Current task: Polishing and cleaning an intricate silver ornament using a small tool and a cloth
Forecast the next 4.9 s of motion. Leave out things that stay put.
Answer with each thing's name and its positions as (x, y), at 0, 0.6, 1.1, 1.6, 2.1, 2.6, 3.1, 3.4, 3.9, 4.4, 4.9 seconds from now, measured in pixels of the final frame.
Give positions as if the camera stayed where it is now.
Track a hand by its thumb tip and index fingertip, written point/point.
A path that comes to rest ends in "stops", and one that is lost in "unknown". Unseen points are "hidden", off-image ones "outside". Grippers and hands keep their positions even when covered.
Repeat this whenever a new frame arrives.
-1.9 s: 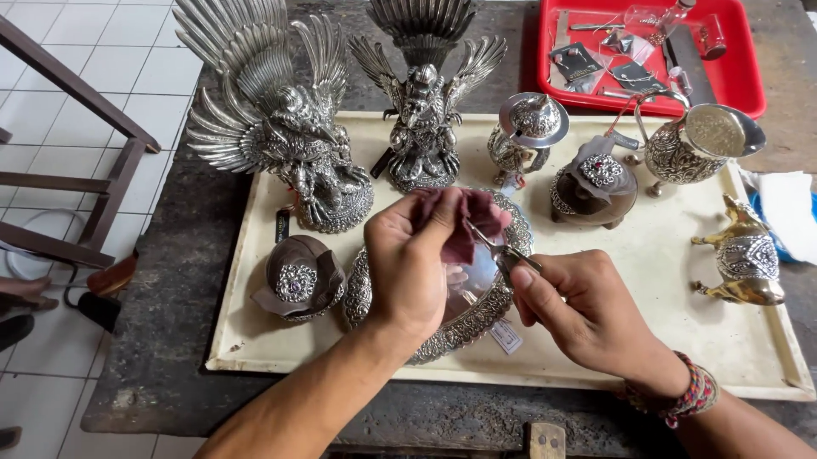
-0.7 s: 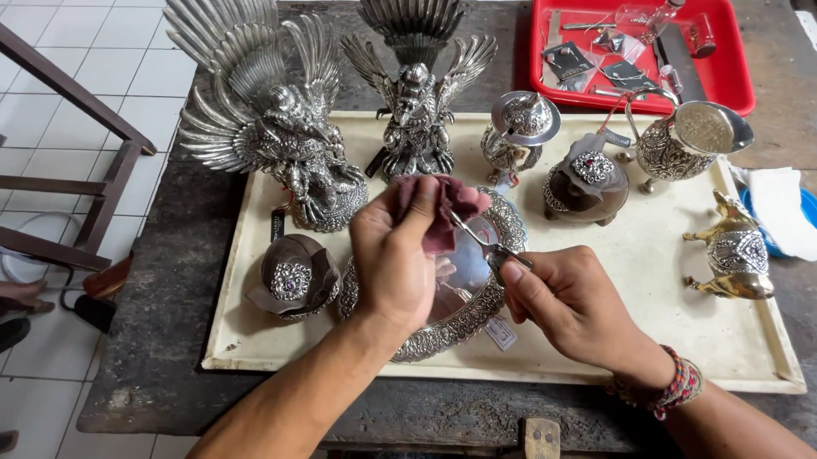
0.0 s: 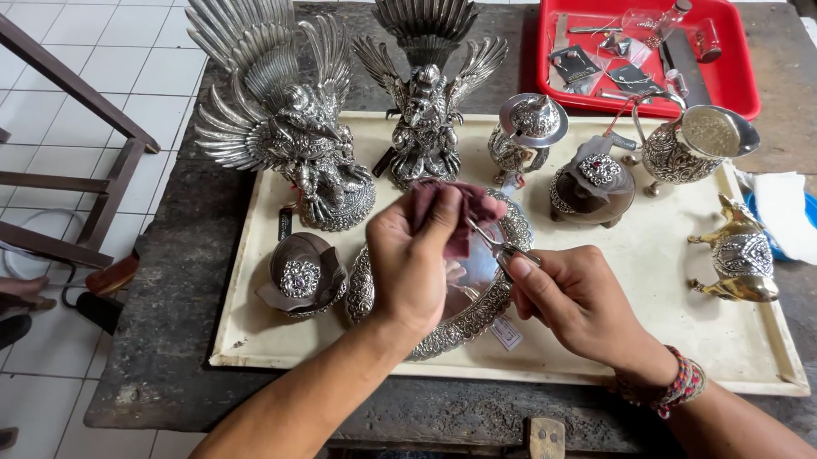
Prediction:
maroon polishing cloth: (454, 214) (465, 221) (479, 224) (504, 240) (502, 235) (528, 274) (522, 281) (523, 278) (490, 249) (473, 232) (453, 211)
small silver spoon: (495, 246) (500, 251) (506, 249) (494, 222) (489, 207) (540, 239) (572, 253) (565, 247) (538, 241) (523, 249) (516, 224)
left hand: (460, 193)/(474, 198) (482, 175)/(486, 202) (495, 187)/(492, 229) (515, 226)/(527, 235) (517, 230)/(528, 230) (531, 271)/(539, 279) (554, 300)/(547, 260) (534, 266)/(542, 249) (498, 237)/(510, 227) (501, 224)/(495, 206) (455, 194)/(455, 177)
right hand: (515, 264)/(524, 318) (514, 263)/(524, 321) (511, 262)/(518, 320) (521, 257)/(523, 311) (516, 254)/(515, 309) (569, 245)/(562, 248) (596, 231)/(588, 244) (594, 227)/(589, 233) (563, 249)/(560, 252) (543, 262)/(553, 284) (550, 252)/(545, 267)

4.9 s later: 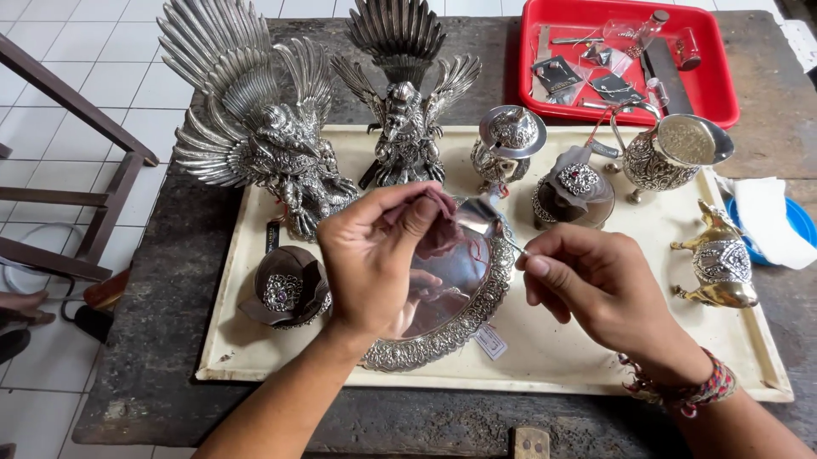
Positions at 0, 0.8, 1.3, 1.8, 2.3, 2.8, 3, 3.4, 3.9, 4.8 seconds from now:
maroon polishing cloth: (431, 223) (453, 240) (464, 234) (468, 234) (475, 230) (462, 232) (469, 237) (479, 226) (494, 231) (452, 224)
small silver spoon: (498, 233) (489, 279) (486, 278) (492, 274) (496, 266) (484, 265) (486, 274) (503, 261) (499, 226) (484, 265)
left hand: (432, 206)/(433, 189) (463, 225)/(468, 224) (473, 234)/(483, 244) (480, 237)/(486, 240) (491, 216)/(496, 235) (461, 222)/(477, 221) (483, 233)/(494, 229) (495, 223)/(499, 220) (501, 235)/(512, 227) (467, 229)/(463, 207)
right hand: (531, 261)/(527, 275) (483, 296)/(492, 323) (481, 295)/(490, 323) (490, 288)/(503, 316) (493, 279)/(504, 305) (484, 282)/(483, 299) (481, 288)/(490, 316) (501, 276)/(493, 284) (505, 273)/(505, 293) (486, 286)/(495, 313)

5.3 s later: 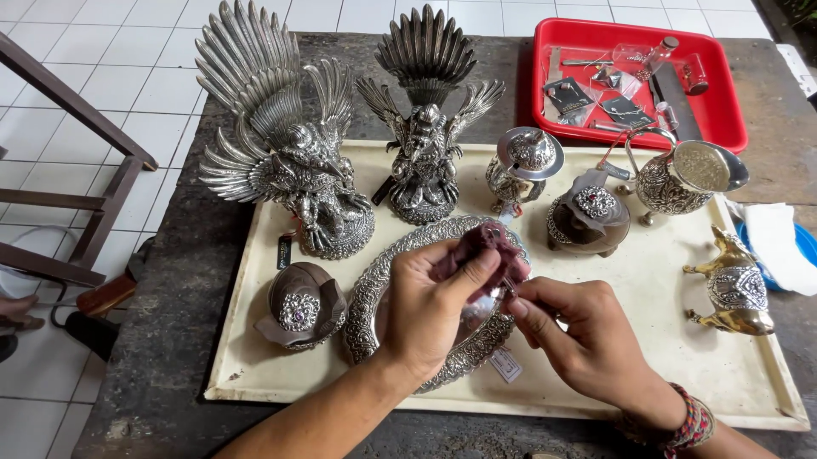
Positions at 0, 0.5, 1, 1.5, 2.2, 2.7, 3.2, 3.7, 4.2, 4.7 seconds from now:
maroon polishing cloth: (485, 252) (482, 251) (489, 265) (482, 255) (503, 272) (527, 302) (526, 313) (521, 315) (501, 295) (530, 289)
small silver spoon: (508, 288) (503, 292) (506, 299) (508, 287) (510, 256) (552, 271) (567, 280) (547, 284) (534, 287) (565, 266)
left hand: (496, 257)/(502, 258) (491, 255)/(495, 232) (495, 263)/(511, 265) (499, 264)/(497, 258) (519, 280)/(515, 310) (545, 310)/(526, 338) (538, 317)/(520, 338) (540, 313)/(543, 319) (524, 297)/(496, 318) (523, 315)/(548, 313)
right hand: (512, 306)/(515, 330) (505, 312)/(512, 339) (502, 312)/(516, 345) (509, 302)/(517, 333) (505, 307)/(508, 329) (575, 275)/(565, 248) (584, 258)/(580, 271) (556, 270)/(560, 287) (546, 283)/(558, 311) (588, 248)/(589, 269)

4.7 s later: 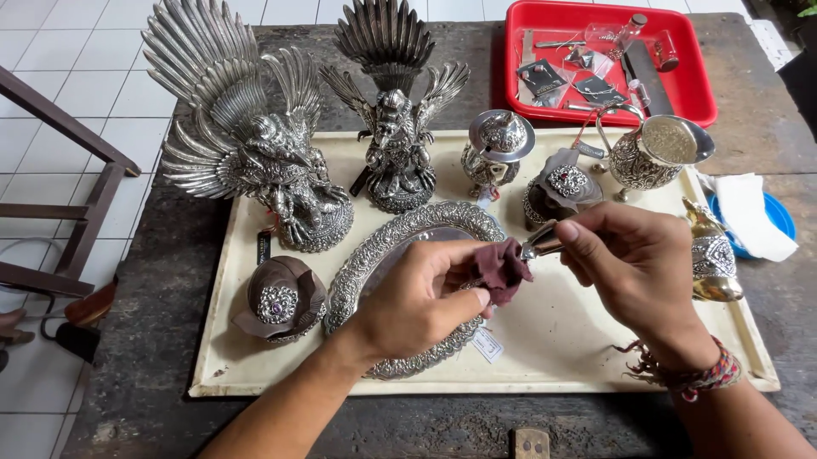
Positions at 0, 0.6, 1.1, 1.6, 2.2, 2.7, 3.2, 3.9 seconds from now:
maroon polishing cloth: (500, 269) (479, 277) (479, 276) (473, 278) (477, 274) stops
small silver spoon: (537, 245) (503, 269) (502, 269) (496, 275) (502, 268) (532, 244) (501, 269) (506, 260)
left hand: (495, 295)/(519, 291) (489, 281)/(459, 306) (486, 278)/(456, 299) (485, 284)/(463, 297) (487, 277)/(474, 293) (487, 270)/(494, 270) (480, 277)/(486, 284) (482, 267)/(461, 291)
right hand: (558, 225)/(561, 246) (513, 263)/(506, 280) (512, 262)/(513, 280) (503, 272)/(510, 288) (511, 264)/(515, 274) (563, 223)/(564, 240) (512, 262)/(514, 280) (516, 253)/(515, 261)

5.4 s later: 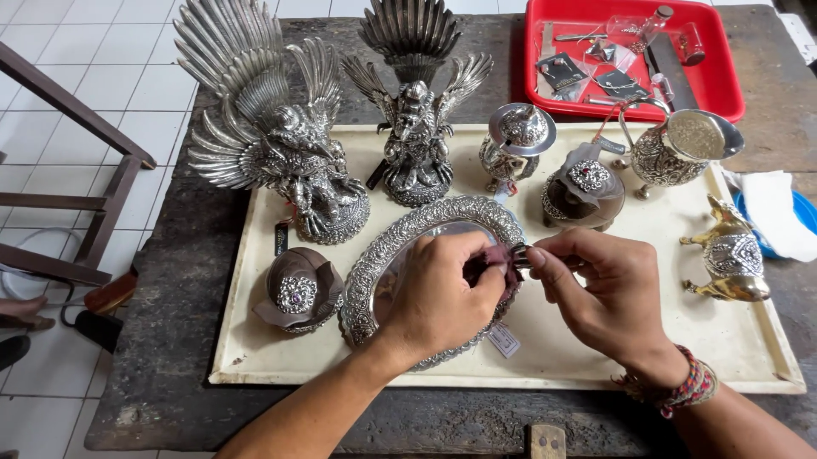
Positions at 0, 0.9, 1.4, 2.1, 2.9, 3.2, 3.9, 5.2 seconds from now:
maroon polishing cloth: (495, 268) (500, 263) (505, 262) (504, 265) (508, 266) (514, 268) (514, 277) (533, 272)
small silver spoon: (520, 256) (544, 238) (566, 228) (526, 258) (530, 259) (539, 258) (538, 269) (574, 248)
left hand: (497, 264)/(474, 283) (509, 264)/(504, 269) (504, 262)/(519, 269) (519, 255)/(511, 275) (506, 259)/(511, 281) (514, 255)/(509, 281) (511, 263)/(503, 281) (491, 244)/(516, 307)
right hand: (532, 253)/(531, 266) (577, 221)/(574, 233) (609, 200)/(605, 218) (530, 255)/(526, 278) (533, 258)/(532, 282) (544, 252)/(532, 293) (537, 275)/(536, 290) (602, 205)/(604, 219)

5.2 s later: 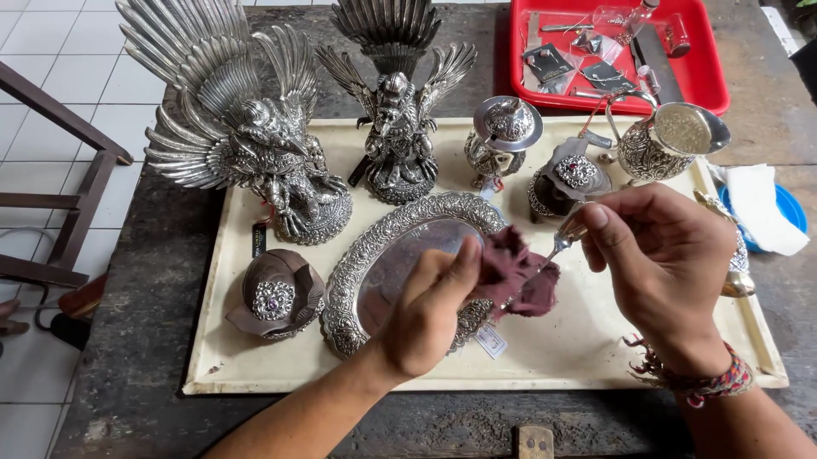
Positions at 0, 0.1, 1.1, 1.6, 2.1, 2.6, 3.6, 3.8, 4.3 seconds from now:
maroon polishing cloth: (517, 273) (520, 276) (504, 289) (501, 291) (493, 285) (492, 285) (485, 272) (495, 279) (501, 276)
small silver spoon: (559, 246) (558, 244) (526, 249) (517, 258) (512, 257) (513, 254) (509, 254) (519, 253) (520, 248)
left hand: (473, 245)/(500, 309) (495, 255)/(494, 313) (512, 271)/(495, 295) (509, 261)/(477, 288) (504, 262)/(506, 273) (506, 264)/(507, 271) (502, 261)/(508, 261) (505, 258)/(486, 284) (505, 271)/(509, 280)
right hand: (587, 202)/(589, 217) (583, 205)/(586, 215) (535, 250)/(543, 265) (524, 262)/(535, 284) (522, 261)/(530, 278) (530, 251)/(535, 269) (520, 261)/(516, 273) (527, 258)/(519, 270) (529, 253)/(520, 263)

